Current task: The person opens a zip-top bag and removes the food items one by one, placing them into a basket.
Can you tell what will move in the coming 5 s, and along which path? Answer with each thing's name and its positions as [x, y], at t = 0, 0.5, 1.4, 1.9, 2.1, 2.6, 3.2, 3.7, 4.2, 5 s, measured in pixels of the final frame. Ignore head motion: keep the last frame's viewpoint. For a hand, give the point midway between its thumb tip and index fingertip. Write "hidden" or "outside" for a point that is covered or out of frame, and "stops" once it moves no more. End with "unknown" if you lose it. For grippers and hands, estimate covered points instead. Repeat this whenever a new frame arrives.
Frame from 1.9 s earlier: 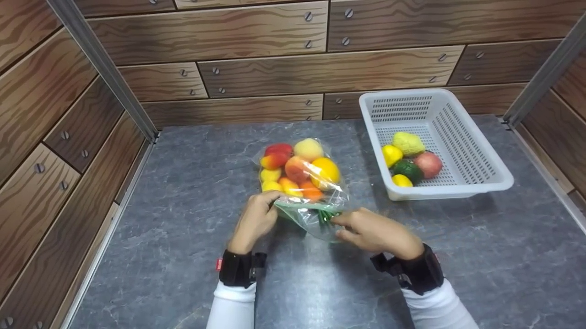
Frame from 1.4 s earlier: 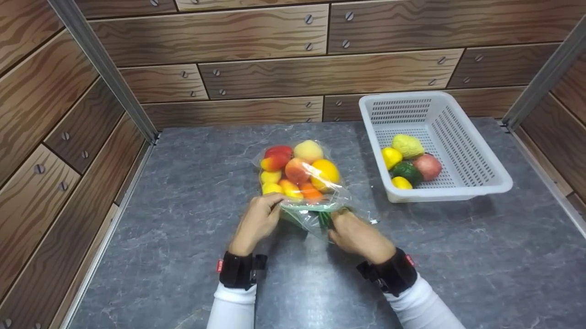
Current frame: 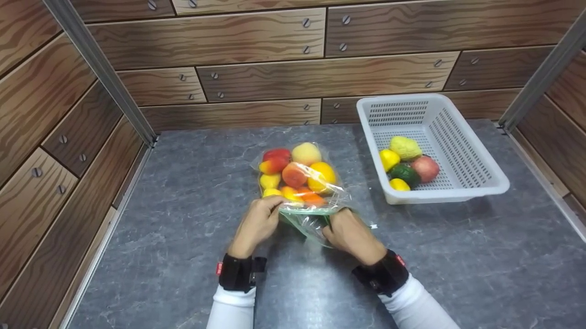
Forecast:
orange carrot with green top: [314, 200] [318, 204] [327, 208] [333, 205] [337, 205] [353, 202] [384, 188] [406, 169] [410, 163] [407, 161]
right hand: [332, 217] [337, 222] [353, 218] [358, 206] [362, 202] [381, 188] [419, 176] [445, 167] [444, 166] [435, 171]

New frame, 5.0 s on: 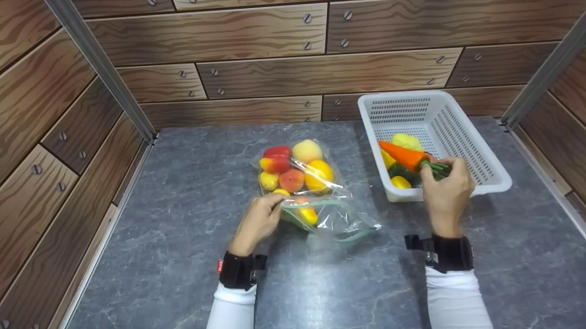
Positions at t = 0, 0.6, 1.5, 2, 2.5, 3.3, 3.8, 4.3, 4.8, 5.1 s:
orange carrot with green top: [409, 158] [389, 161] stops
right hand: [437, 168] [401, 177] [394, 178] [379, 186] [351, 224] [317, 222] [314, 222] [325, 216] stops

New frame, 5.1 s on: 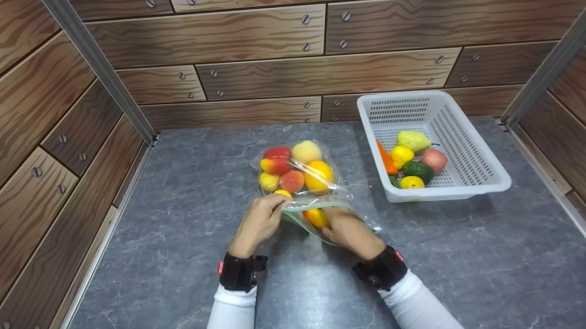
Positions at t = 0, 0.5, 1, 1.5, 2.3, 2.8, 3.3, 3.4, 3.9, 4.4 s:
yellow mango with red tip: [317, 217] [316, 220] [317, 222] [327, 222] [361, 196] [392, 166] [401, 168] [401, 169] [402, 173] [400, 176]
right hand: [327, 215] [327, 221] [329, 226] [337, 225] [374, 200] [404, 173] stops

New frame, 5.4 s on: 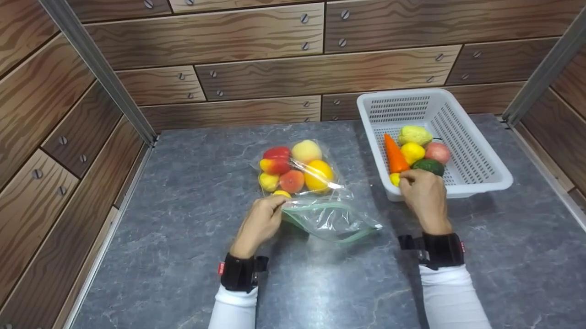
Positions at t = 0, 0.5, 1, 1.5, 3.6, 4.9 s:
right hand: [407, 181] [406, 189] [395, 179] [368, 194] unknown

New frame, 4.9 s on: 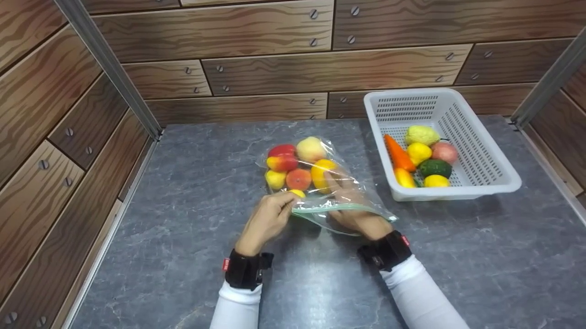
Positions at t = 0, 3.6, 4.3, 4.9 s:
large yellow-orange citrus fruit: [325, 175] [326, 208] [324, 219] [337, 221]
left hand: [309, 206] [307, 209] [296, 206] [297, 205]
right hand: [335, 193] [334, 214] [323, 220] [336, 225]

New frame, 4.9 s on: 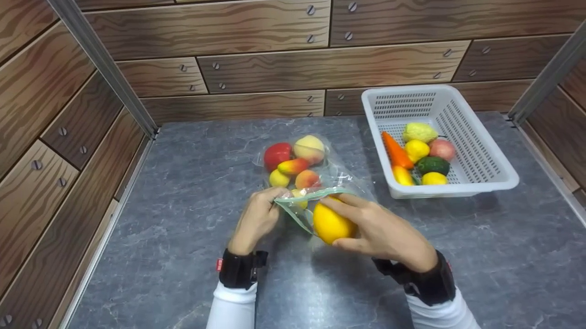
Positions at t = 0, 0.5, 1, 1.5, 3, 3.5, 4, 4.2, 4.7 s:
large yellow-orange citrus fruit: [335, 220] [368, 207] [391, 187] [408, 170] [423, 171] [432, 167] stops
right hand: [335, 224] [370, 210] [394, 191] [411, 172] [434, 171] [437, 173] [421, 164] [414, 168] [367, 203]

